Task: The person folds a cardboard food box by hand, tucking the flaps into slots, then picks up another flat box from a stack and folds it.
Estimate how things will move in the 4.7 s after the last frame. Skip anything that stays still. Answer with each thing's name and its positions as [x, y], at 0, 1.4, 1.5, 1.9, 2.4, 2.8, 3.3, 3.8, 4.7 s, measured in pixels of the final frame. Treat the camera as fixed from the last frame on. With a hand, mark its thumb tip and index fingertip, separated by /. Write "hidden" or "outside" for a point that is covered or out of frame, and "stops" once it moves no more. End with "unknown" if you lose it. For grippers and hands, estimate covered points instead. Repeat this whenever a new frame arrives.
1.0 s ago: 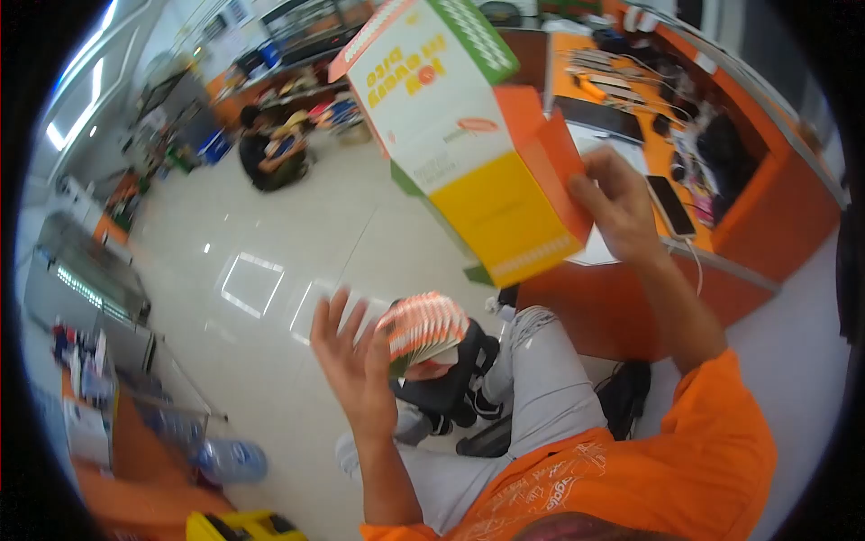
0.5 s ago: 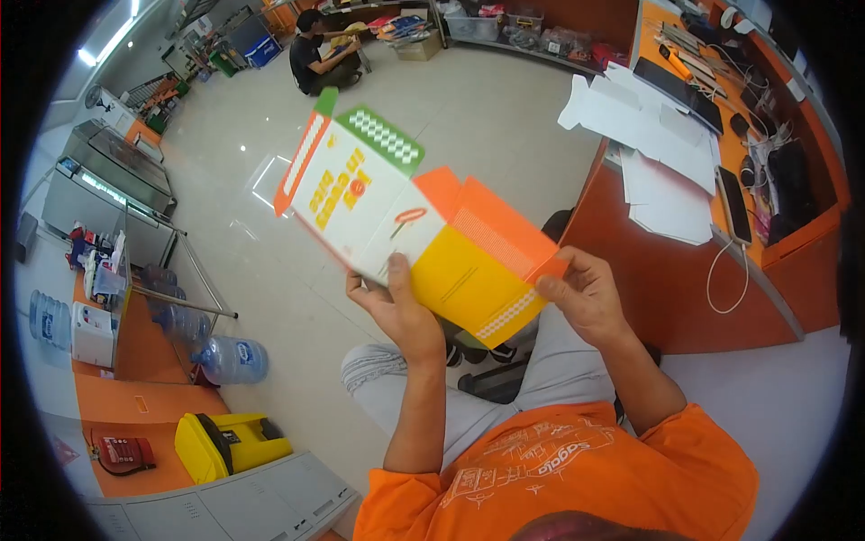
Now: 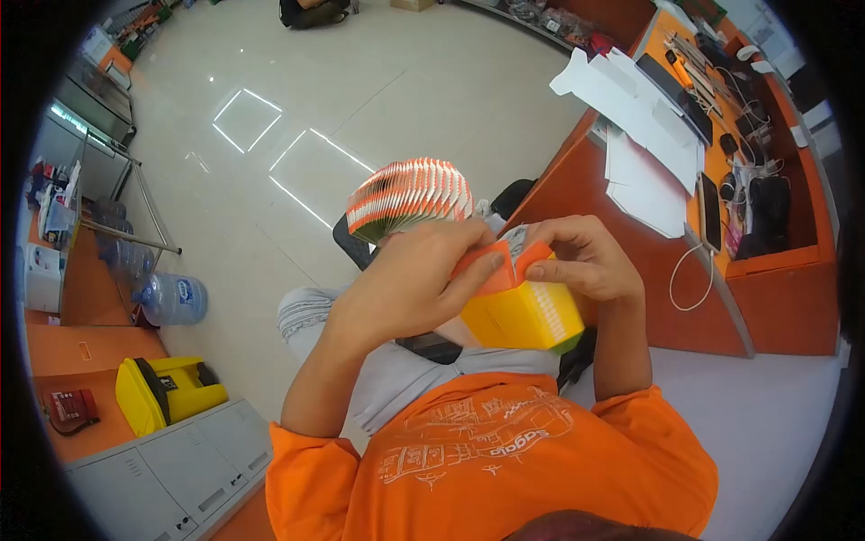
printed cardboard food box: [508, 303] [467, 233] [453, 237] [451, 249] [436, 252] [431, 245] [503, 278] [469, 320] [448, 317]
left hand: [486, 277]/[483, 255] [480, 277]/[481, 270] [488, 282]/[486, 277] [490, 294]/[489, 273] [488, 281]/[489, 255] [488, 278]/[487, 257] [473, 331]/[460, 282] [463, 286]/[436, 288] [435, 300]/[446, 292]
right hand: [531, 279]/[522, 266] [519, 279]/[521, 264] [513, 278]/[516, 266] [510, 287]/[509, 278] [508, 285]/[503, 267] [502, 288]/[500, 271] [541, 216]/[540, 206] [473, 272]/[464, 248] [481, 332]/[479, 319]

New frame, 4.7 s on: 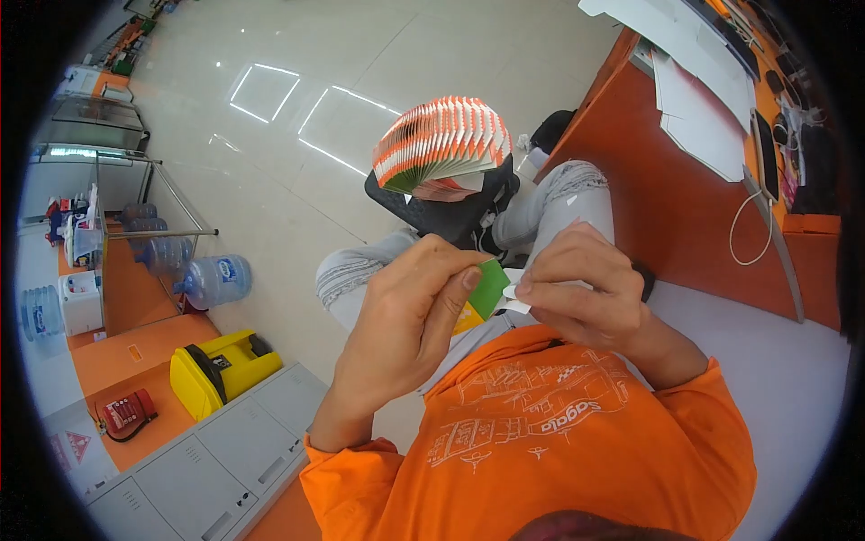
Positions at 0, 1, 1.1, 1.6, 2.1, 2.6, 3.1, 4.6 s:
printed cardboard food box: [488, 289] [513, 239] [510, 232] [515, 265] [550, 237] [554, 210] [555, 276] [532, 265]
left hand: [471, 271]/[484, 260] [495, 298]/[500, 283] [496, 296]/[500, 282] [515, 346]/[522, 335] [566, 347]/[559, 335] [581, 269]/[571, 269] [602, 313]/[605, 300] [581, 271]/[585, 264]
right hand: [528, 302]/[525, 291] [525, 305]/[516, 286] [527, 296]/[517, 281] [543, 332]/[539, 318] [579, 289]/[585, 288] [604, 300]/[606, 286] [626, 301]/[622, 305] [604, 285]/[607, 278]

